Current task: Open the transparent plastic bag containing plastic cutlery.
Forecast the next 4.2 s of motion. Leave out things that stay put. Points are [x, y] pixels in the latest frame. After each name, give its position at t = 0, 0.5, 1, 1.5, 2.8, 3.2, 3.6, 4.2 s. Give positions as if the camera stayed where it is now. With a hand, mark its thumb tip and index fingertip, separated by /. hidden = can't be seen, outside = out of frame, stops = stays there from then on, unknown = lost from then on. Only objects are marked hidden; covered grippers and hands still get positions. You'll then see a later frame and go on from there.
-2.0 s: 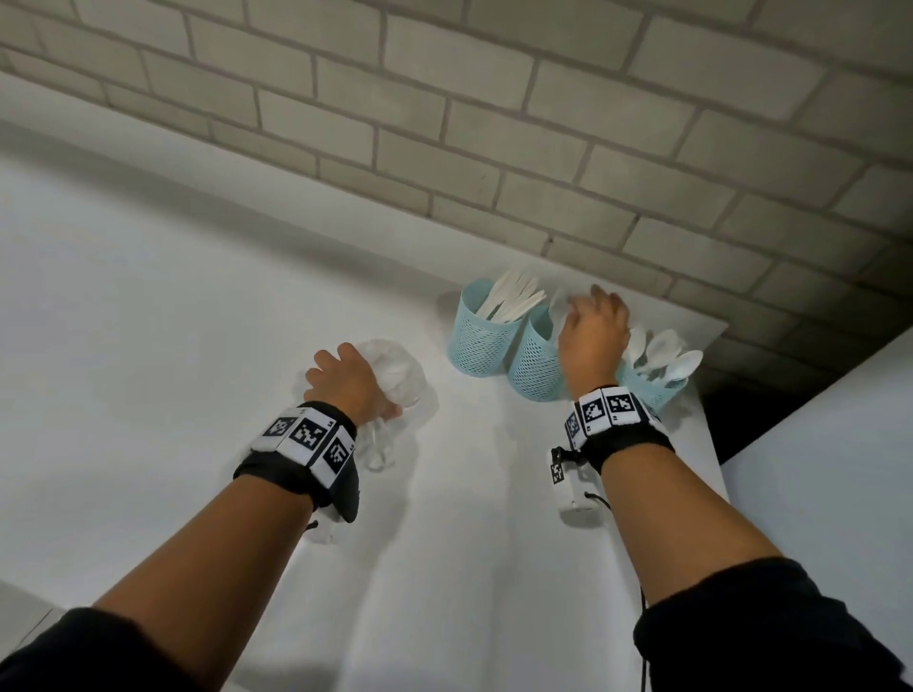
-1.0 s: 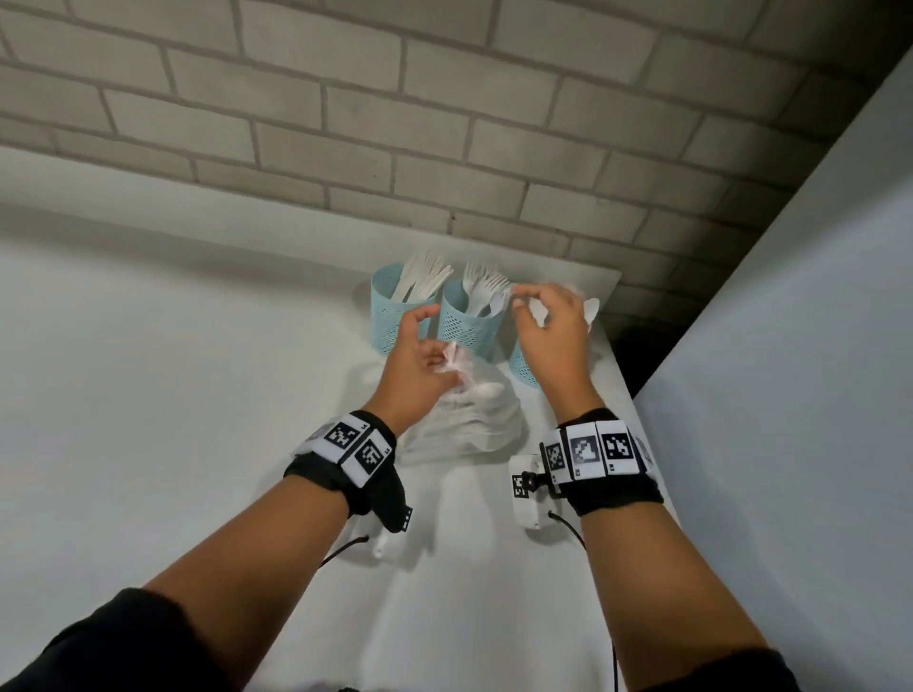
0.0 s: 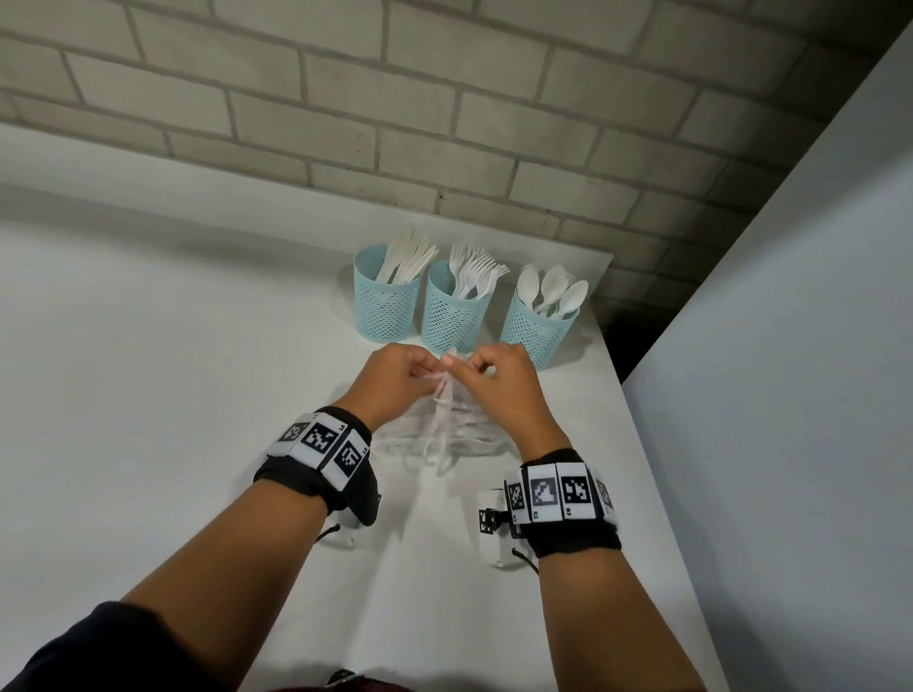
left hand: [439, 381]/[442, 370] [446, 375]/[444, 374] [447, 371]/[445, 379] [465, 363]/[461, 360] [402, 247]/[422, 245] [478, 357]/[431, 370] [425, 369]/[425, 377] [404, 367]/[399, 332]
right hand: [443, 357]/[464, 380] [480, 355]/[482, 376] [455, 389]/[473, 331] [473, 369]/[476, 361] [456, 335]/[497, 379] [493, 334]/[485, 337] [523, 366]/[514, 356] [482, 363]/[487, 353]

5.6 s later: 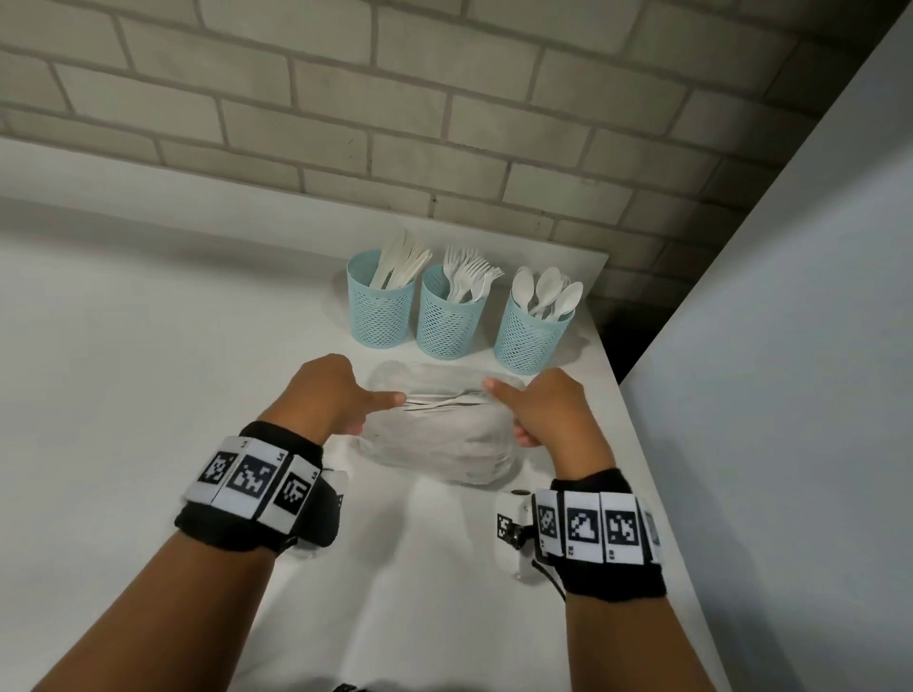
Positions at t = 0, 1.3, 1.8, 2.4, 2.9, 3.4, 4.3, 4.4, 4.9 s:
transparent plastic bag of cutlery: [441, 427] [441, 418] [445, 426] [445, 419] [451, 421] [449, 423] [460, 422] [466, 423] [469, 428]
left hand: [402, 390]/[354, 412] [407, 370]/[391, 383] [381, 360]/[385, 376] [360, 387]/[367, 387] [361, 400]/[366, 401] [402, 375]/[398, 383] [438, 376]/[441, 386] [441, 384]/[446, 394] [459, 415]/[434, 399]
right hand: [482, 375]/[514, 403] [484, 375]/[489, 372] [523, 395]/[512, 384] [520, 402]/[522, 398] [528, 415]/[519, 405] [508, 377]/[501, 378] [510, 363]/[505, 358] [513, 365]/[507, 357] [508, 384]/[509, 372]

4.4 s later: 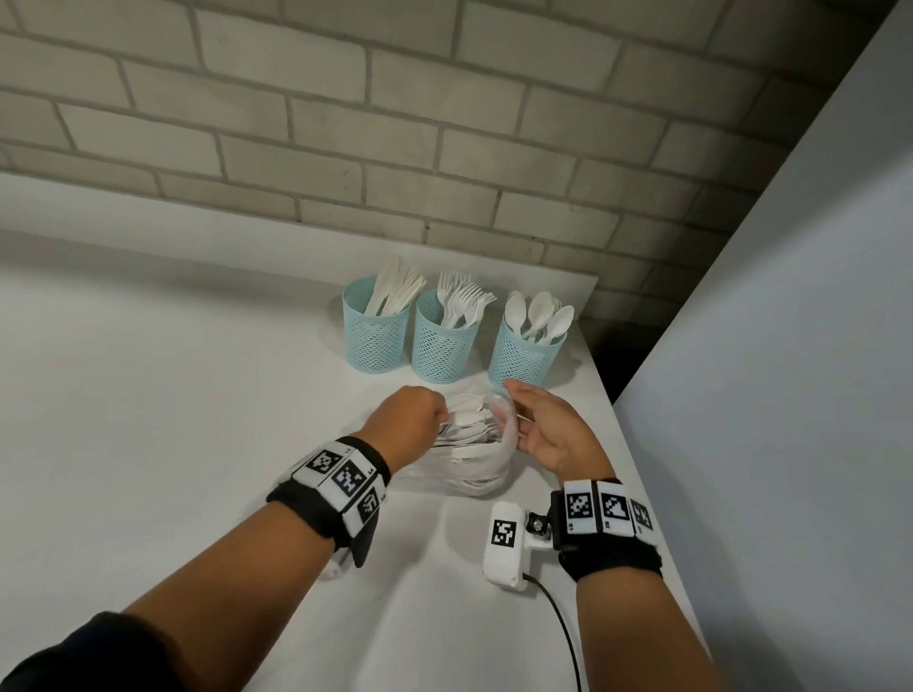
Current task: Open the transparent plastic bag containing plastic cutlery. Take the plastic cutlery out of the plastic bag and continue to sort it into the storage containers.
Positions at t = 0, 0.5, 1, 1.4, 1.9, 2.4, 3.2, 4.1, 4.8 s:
bunch of white plastic cutlery, mostly knives: hidden hidden [461, 417] [464, 414] [450, 365] [446, 379] [444, 381] [510, 346] [479, 372]
white plastic spoon: hidden hidden hidden hidden hidden [437, 379] [438, 376] [437, 394] [410, 330]
white plastic fork: hidden hidden hidden hidden hidden hidden [471, 354] [474, 379] [419, 312]
left hand: [437, 410]/[442, 419] [455, 440]/[430, 424] [458, 448]/[433, 423] [450, 432]/[431, 431] [468, 360]/[472, 366] [466, 364]/[484, 365] [468, 368]/[472, 374] [468, 378]/[484, 383] [416, 292]/[439, 290]
right hand: [507, 388]/[501, 381] [503, 408]/[503, 396] [505, 411]/[505, 398] [512, 412]/[518, 394] [505, 334]/[498, 333] [481, 335]/[460, 352] [465, 341]/[469, 338] [552, 305]/[534, 316] [456, 342]/[438, 361]

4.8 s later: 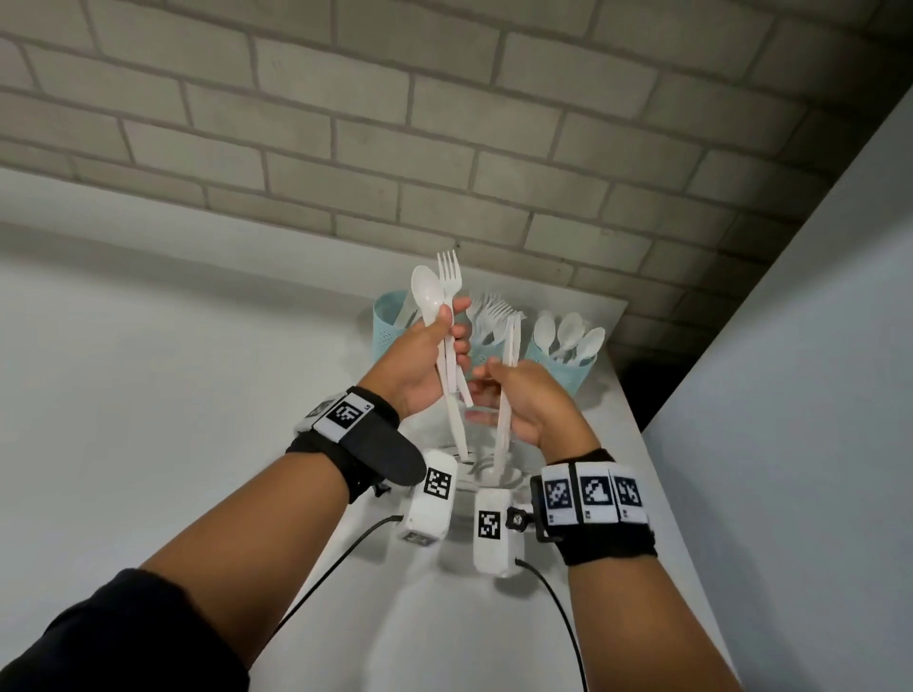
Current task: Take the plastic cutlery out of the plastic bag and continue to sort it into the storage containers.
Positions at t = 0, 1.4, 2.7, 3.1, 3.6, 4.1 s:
bunch of white plastic cutlery, mostly knives: [508, 388] [504, 300] [438, 273] [426, 302] stops
white plastic spoon: [441, 342] [452, 386] [386, 357] [397, 353] [453, 383] [440, 393]
white plastic fork: [451, 325] [440, 400] [397, 367] [412, 357] [479, 379] [487, 323]
left hand: [449, 305]/[472, 304] [464, 348]/[489, 350] [400, 331]/[417, 339] [414, 338]/[427, 341] [474, 358]/[495, 379] [448, 344]/[477, 373]
right hand: [486, 357]/[466, 375] [472, 306]/[462, 314] [423, 273]/[427, 283] [448, 280]/[456, 278] [493, 332]/[489, 335] [507, 300]/[503, 295]

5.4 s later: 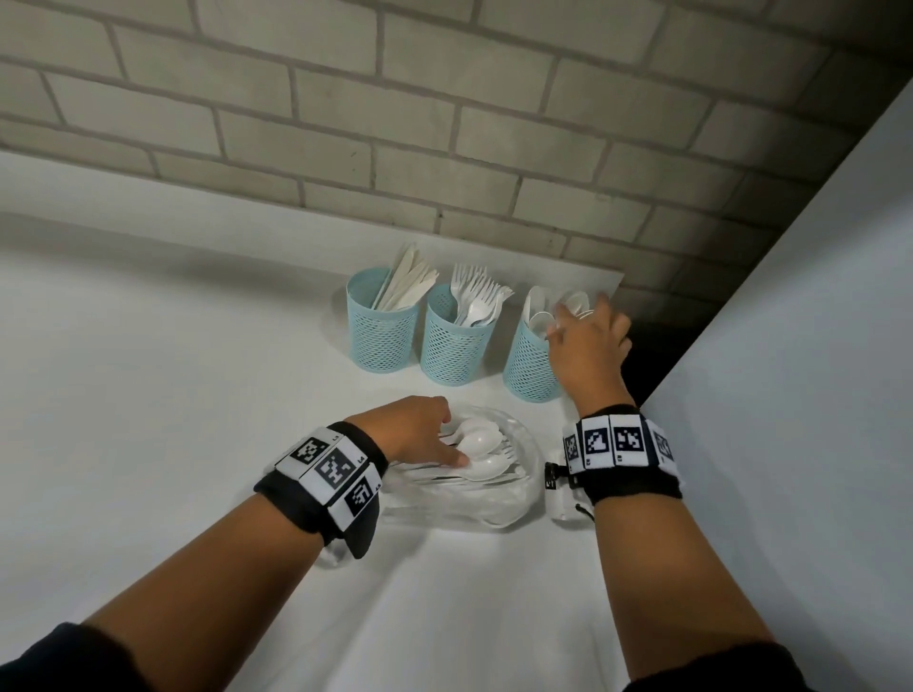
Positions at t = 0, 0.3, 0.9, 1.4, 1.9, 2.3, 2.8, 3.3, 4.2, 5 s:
transparent plastic bag of cutlery: [468, 474] [468, 474] [460, 489] [453, 490] [456, 483] stops
bunch of white plastic forks: hidden hidden hidden hidden [455, 407] [467, 365] [457, 380] [459, 385] [523, 275] [465, 306]
white plastic knife: hidden hidden hidden hidden hidden hidden hidden [431, 412] [402, 388] [394, 374]
left hand: [469, 462]/[451, 418] [471, 469]/[434, 443] [469, 473]/[435, 448] [468, 470]/[447, 448] [458, 441]/[430, 436] [470, 378]/[476, 395] [460, 374]/[485, 381] [464, 401]/[494, 390] [429, 372]/[452, 358] [414, 341]/[437, 342]
right hand: [553, 325]/[559, 301] [499, 362]/[496, 357] [482, 409]/[508, 432] [498, 385]/[504, 414] [504, 383]/[492, 401] [541, 317]/[505, 330] [461, 347]/[461, 334] [481, 330]/[458, 338] [566, 236]/[556, 231] [462, 253]/[457, 245]

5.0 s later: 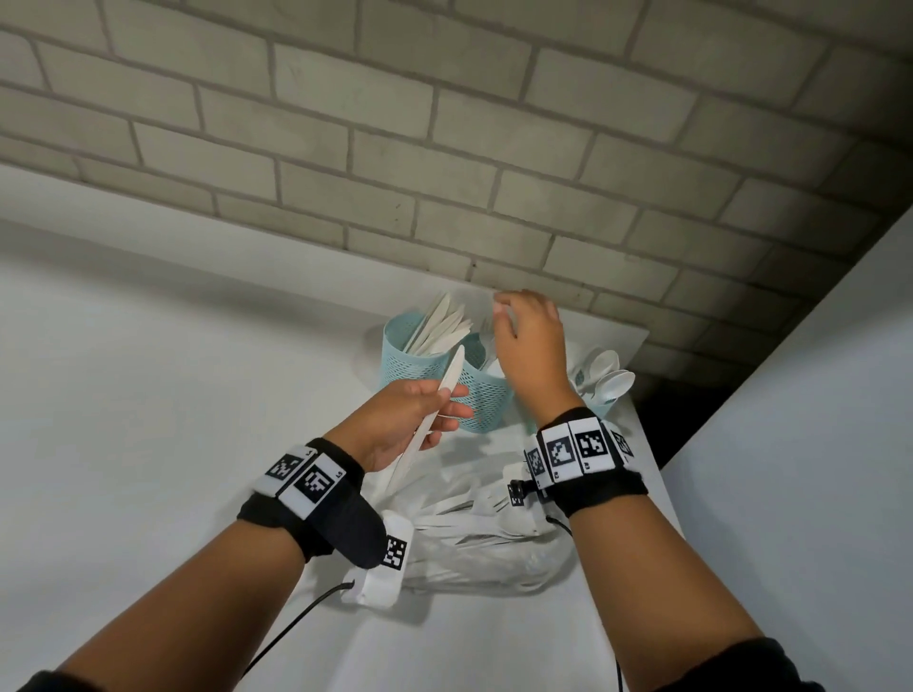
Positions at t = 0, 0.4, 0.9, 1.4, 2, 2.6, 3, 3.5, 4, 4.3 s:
transparent plastic bag of cutlery: [476, 534] [476, 534] [476, 534] [476, 534] [504, 558] [507, 538] [515, 527] [518, 531] [521, 541] [519, 540]
white plastic knife: [427, 419] [475, 333] [426, 324] hidden hidden hidden hidden hidden hidden hidden
bunch of white plastic spoons and other cutlery: hidden hidden hidden hidden [515, 524] [510, 513] [512, 486] [500, 465] [510, 494] [510, 493]
left hand: [449, 389]/[469, 391] [447, 377]/[466, 387] [450, 423]/[455, 426] [490, 505]/[487, 491] [522, 551]/[479, 506] [515, 557]/[482, 505] [513, 505]/[496, 493] [510, 472]/[498, 483] [514, 517]/[492, 490] [509, 506]/[483, 496]
right hand: [499, 307]/[493, 299] [498, 277]/[492, 271] [438, 318]/[430, 320] [533, 441]/[529, 436] [543, 480]/[537, 502] [554, 461]/[539, 469] [547, 447]/[535, 452] [550, 450]/[540, 458] [547, 455]/[538, 460] [542, 458]/[533, 463]

